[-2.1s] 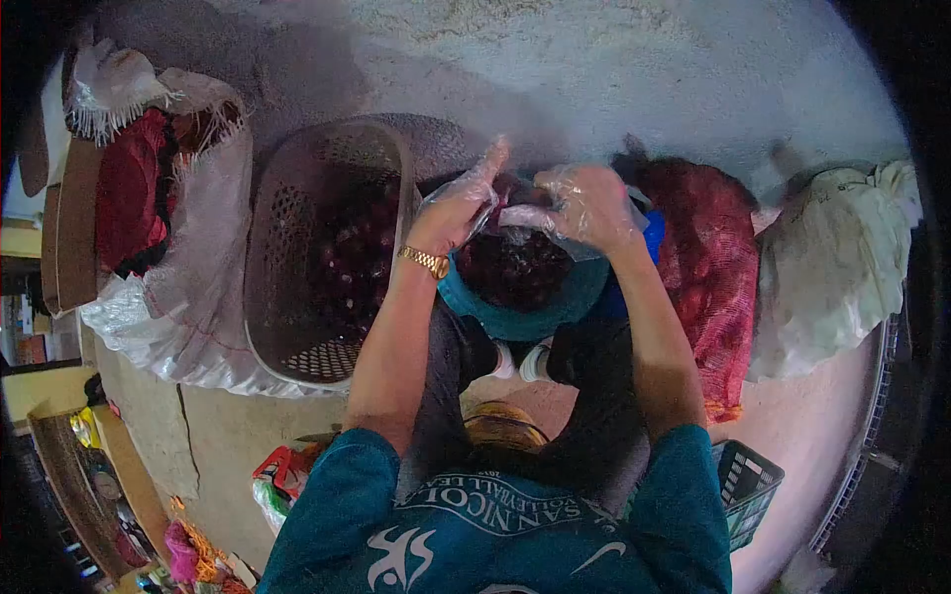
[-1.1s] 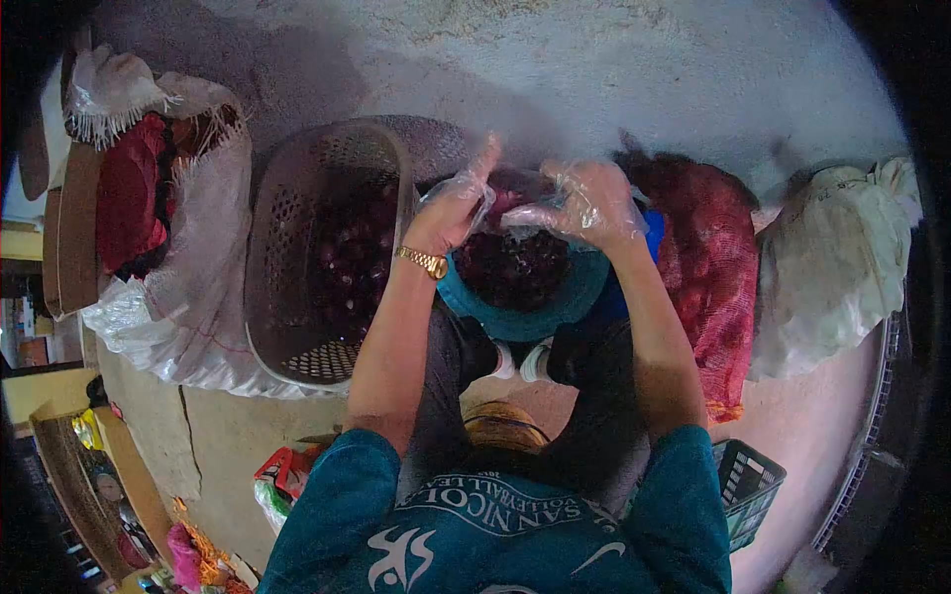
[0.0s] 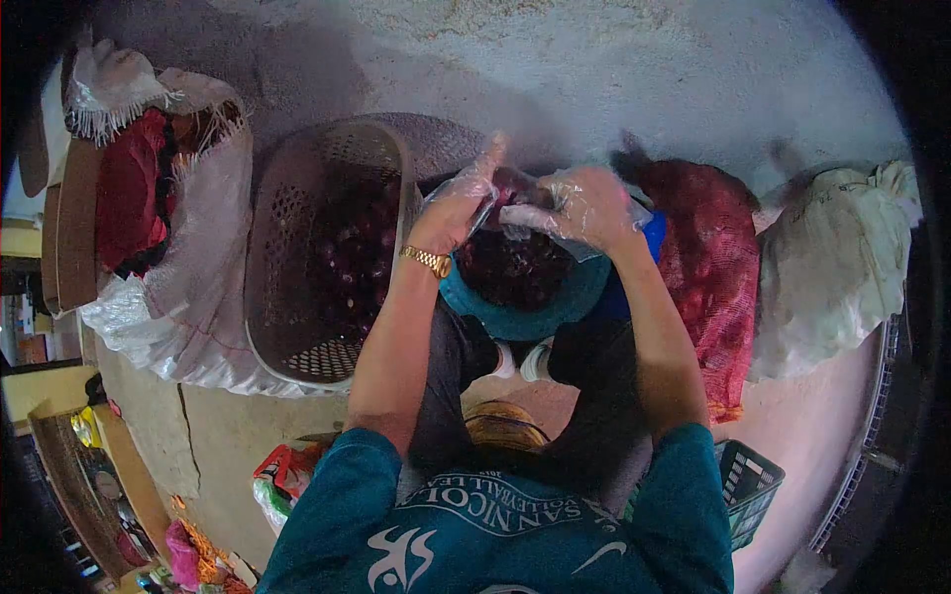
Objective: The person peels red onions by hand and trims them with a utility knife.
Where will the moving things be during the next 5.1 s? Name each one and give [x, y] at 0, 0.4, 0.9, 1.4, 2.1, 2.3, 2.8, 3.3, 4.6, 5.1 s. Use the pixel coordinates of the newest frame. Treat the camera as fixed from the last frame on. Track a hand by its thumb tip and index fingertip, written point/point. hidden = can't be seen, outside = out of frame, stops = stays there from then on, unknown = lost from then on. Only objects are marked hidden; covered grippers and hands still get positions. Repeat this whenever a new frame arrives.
red onion: [505, 187] [501, 184] [475, 168] [468, 154] [507, 187] [509, 188] [512, 190] [511, 189] [494, 176] [511, 182]
left hand: [501, 141]/[510, 152] [495, 131]/[514, 156] [438, 121]/[475, 142] [433, 123]/[467, 134] [496, 141]/[515, 159] [494, 141]/[515, 157] [508, 148]/[518, 176] [505, 142]/[523, 169] [464, 123]/[488, 148] [495, 144]/[513, 147]
right hand: [520, 221]/[541, 194] [512, 223]/[543, 204] [507, 244]/[545, 222] [516, 213]/[550, 207] [528, 214]/[554, 177] [528, 219]/[556, 179] [524, 223]/[557, 190] [526, 219]/[547, 186] [525, 215]/[558, 180] [527, 219]/[556, 170]

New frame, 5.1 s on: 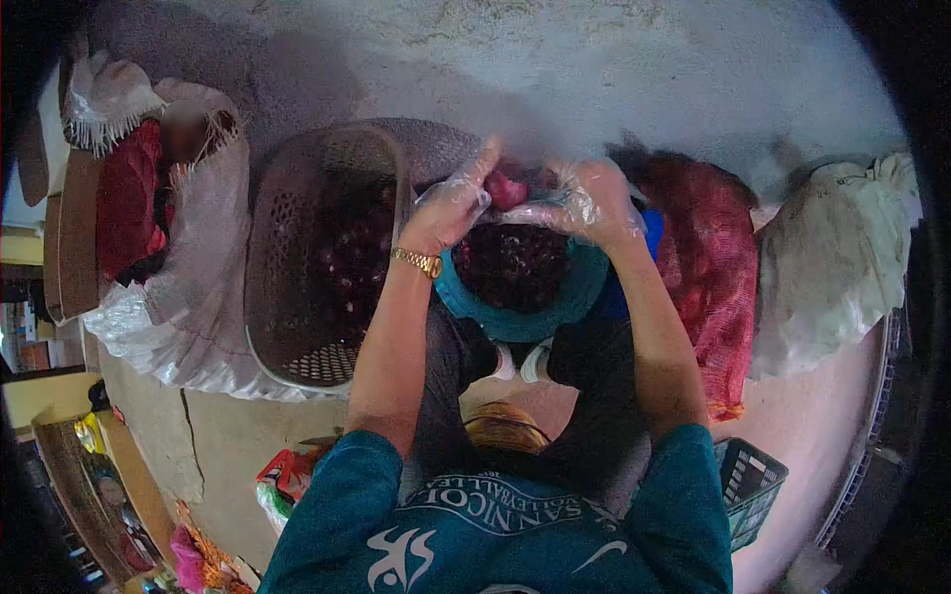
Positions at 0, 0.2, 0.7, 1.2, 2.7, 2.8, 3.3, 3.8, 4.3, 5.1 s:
red onion: [505, 184] [506, 178] [503, 160] [499, 159] [516, 177] [517, 175] [517, 166] [505, 164] [480, 153] [518, 174]
utility knife: [545, 192] [548, 193] [547, 178] [542, 177] [550, 187] [551, 187] [546, 178] [521, 208] [532, 201] hidden
left hand: [488, 148]/[506, 149] [486, 140]/[511, 156] [482, 138]/[499, 130] [478, 139]/[498, 126] [500, 153]/[514, 140] [504, 151]/[515, 136] [503, 149]/[517, 138] [497, 142]/[502, 132] [457, 126]/[470, 132] [502, 152]/[519, 163]
right hand: [521, 221]/[549, 172] [518, 215]/[551, 167] [509, 194]/[548, 163] [510, 197]/[551, 167] [520, 202]/[543, 169] [521, 201]/[546, 166] [521, 195]/[546, 180] [499, 229]/[541, 210] [505, 224]/[540, 204] [507, 193]/[538, 174]

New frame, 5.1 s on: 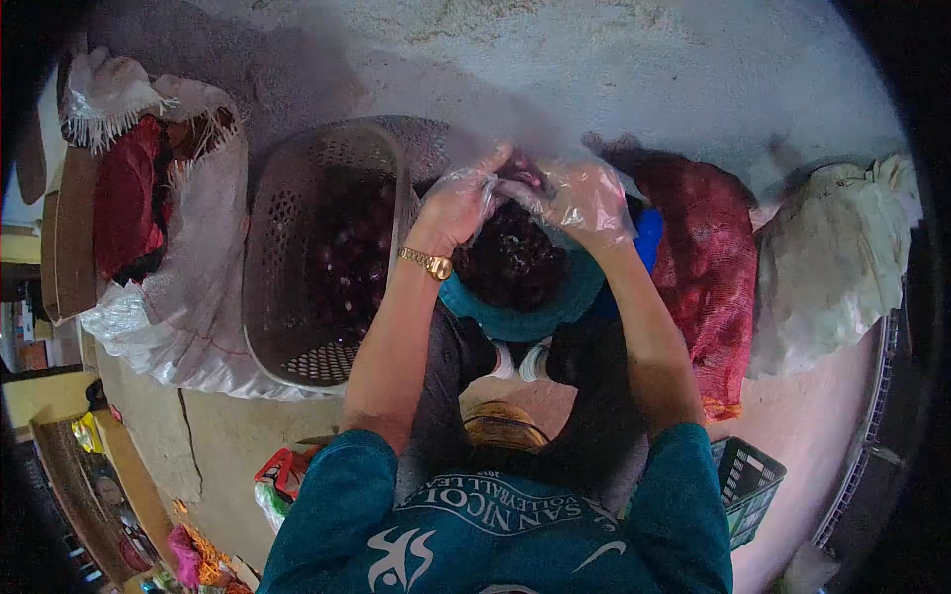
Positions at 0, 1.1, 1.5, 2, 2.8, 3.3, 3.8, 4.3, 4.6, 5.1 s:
red onion: [519, 172] [476, 156] [509, 168] [511, 165] [506, 168] [479, 154] [516, 170] [514, 164] [500, 164] [478, 155]
utility knife: hidden hidden [544, 186] [542, 186] [547, 179] [549, 182] [550, 185] [545, 179] [535, 200] [530, 202]
left hand: [503, 150]/[520, 161] [446, 126]/[471, 131] [484, 138]/[513, 149] [493, 144]/[515, 145] [489, 151]/[507, 148] [452, 127]/[474, 127] [495, 143]/[518, 145] [493, 140]/[513, 145] [482, 136]/[500, 140] [446, 122]/[474, 133]
right hand: [508, 191]/[538, 173] [515, 204]/[556, 163] [515, 198]/[555, 166] [517, 196]/[551, 172] [537, 193]/[551, 182] [514, 212]/[549, 195] [517, 194]/[548, 170] [520, 187]/[558, 188] [509, 208]/[545, 209] [507, 231]/[546, 203]

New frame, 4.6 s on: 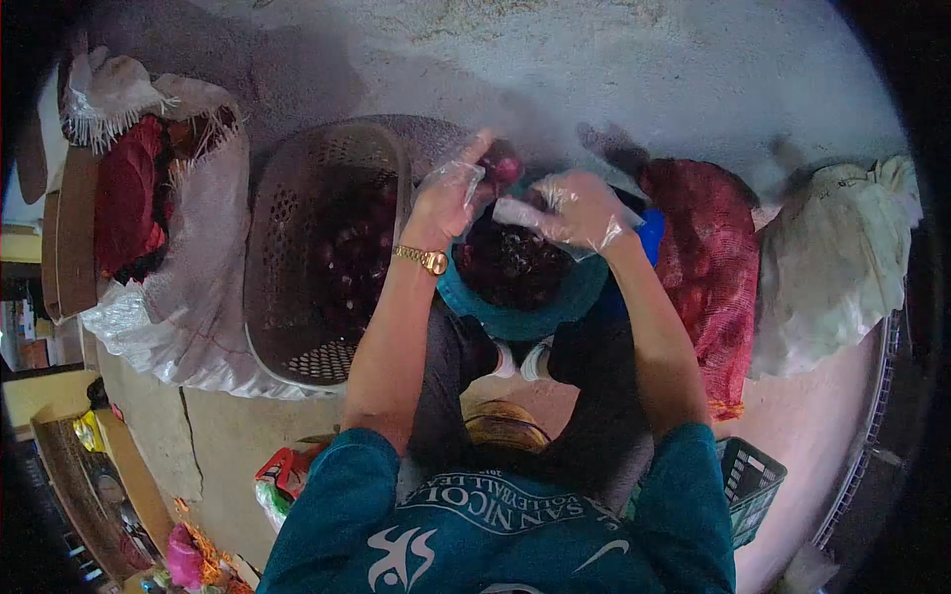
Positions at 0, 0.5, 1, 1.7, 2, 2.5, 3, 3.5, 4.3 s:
red onion: [501, 163] [478, 154] [513, 171] [506, 166] [504, 164] [502, 163] [503, 161] [502, 165] [485, 160]
utility knife: [535, 199] [530, 201] [547, 188] [543, 181] [540, 179] [535, 168] [535, 176] [532, 191] hidden
left hand: [483, 135]/[501, 139] [446, 122]/[474, 132] [485, 131]/[519, 153] [487, 129]/[511, 153] [487, 132]/[508, 143] [478, 133]/[504, 145] [486, 131]/[511, 145] [479, 137]/[497, 143] [456, 124]/[482, 130]
right hand: [510, 208]/[545, 208] [508, 230]/[546, 202] [521, 202]/[555, 173] [528, 195]/[547, 195] [515, 194]/[540, 191] [511, 198]/[545, 171] [512, 196]/[540, 181] [519, 205]/[542, 196] [507, 213]/[538, 193]

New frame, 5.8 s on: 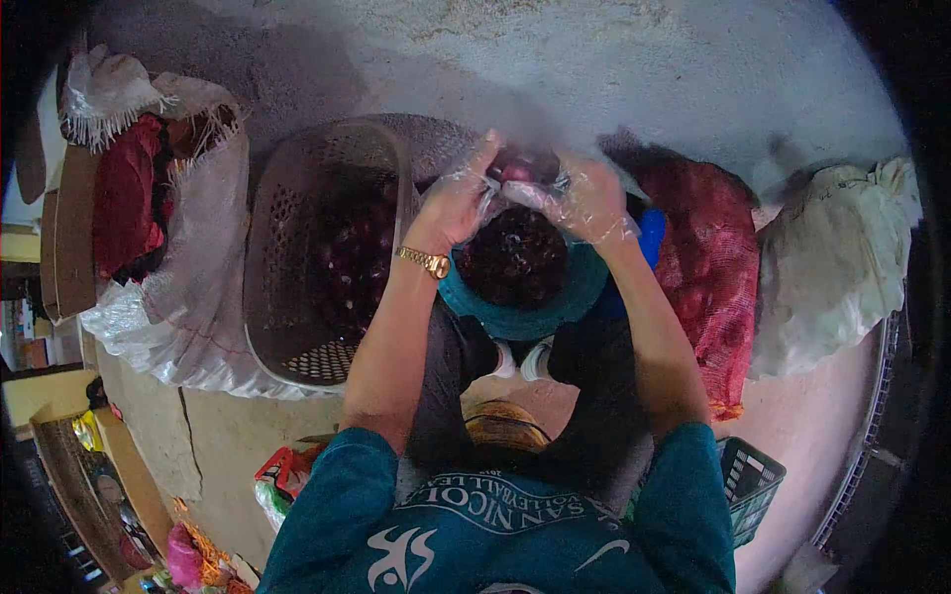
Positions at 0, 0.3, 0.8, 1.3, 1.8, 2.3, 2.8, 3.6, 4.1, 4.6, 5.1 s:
red onion: [514, 166] [515, 166] [507, 168] [506, 168] [512, 168] [496, 162] [519, 173] [480, 154] [490, 155] [510, 164] [511, 159]
utility knife: [547, 181] [541, 172] [530, 193] [537, 183] [543, 174] [529, 200] [553, 186] [529, 209] [539, 177] stops
left hand: [491, 134]/[514, 147] [488, 131]/[519, 149] [487, 133]/[512, 150] [481, 134]/[502, 148] [492, 135]/[515, 153] [481, 135]/[499, 152] [501, 142]/[517, 155] [450, 119]/[482, 136] [469, 125]/[485, 136] [484, 132]/[517, 149] [484, 128]/[518, 145]
right hand: [515, 197]/[553, 156] [515, 197]/[546, 167] [503, 209]/[544, 200] [517, 198]/[557, 167] [517, 192]/[555, 175] [503, 224]/[547, 200] [520, 196]/[558, 170] [506, 228]/[546, 212] [513, 208]/[552, 177] [516, 201]/[554, 160] [517, 189]/[540, 172]

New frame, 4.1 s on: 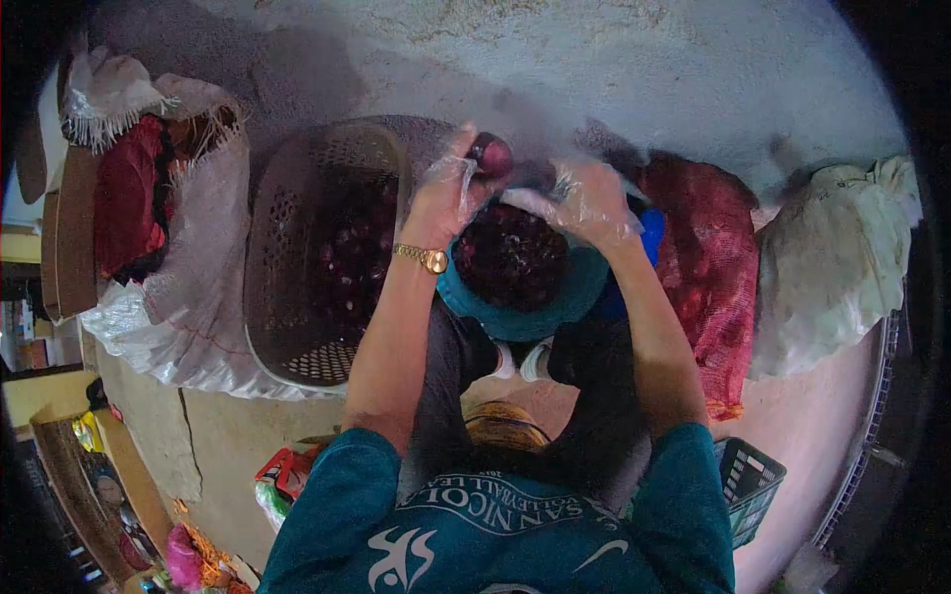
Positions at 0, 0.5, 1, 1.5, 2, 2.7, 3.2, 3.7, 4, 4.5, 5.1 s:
red onion: [489, 156] [509, 165] [510, 160] [486, 159] [500, 161] [505, 157] [501, 156] [513, 160] [510, 158] [513, 158] [502, 158]
utility knife: [538, 178] [540, 176] [542, 174] [537, 200] [543, 171] [540, 164] [534, 173] [541, 166] [542, 163] [544, 164] [542, 178]
left hand: [468, 127]/[484, 137] [483, 134]/[516, 150] [483, 130]/[516, 146] [461, 123]/[490, 136] [473, 131]/[498, 147] [481, 125]/[508, 138] [475, 124]/[499, 133] [488, 129]/[511, 137] [487, 130]/[510, 133] [487, 126]/[512, 135] [477, 127]/[499, 138]
right hand: [512, 209]/[551, 178] [514, 202]/[553, 161] [515, 190]/[539, 173] [511, 213]/[541, 201] [517, 185]/[553, 163] [514, 176]/[541, 172] [511, 201]/[541, 178] [521, 182]/[548, 165] [522, 177]/[551, 161] [525, 180]/[551, 164] [521, 181]/[551, 181]

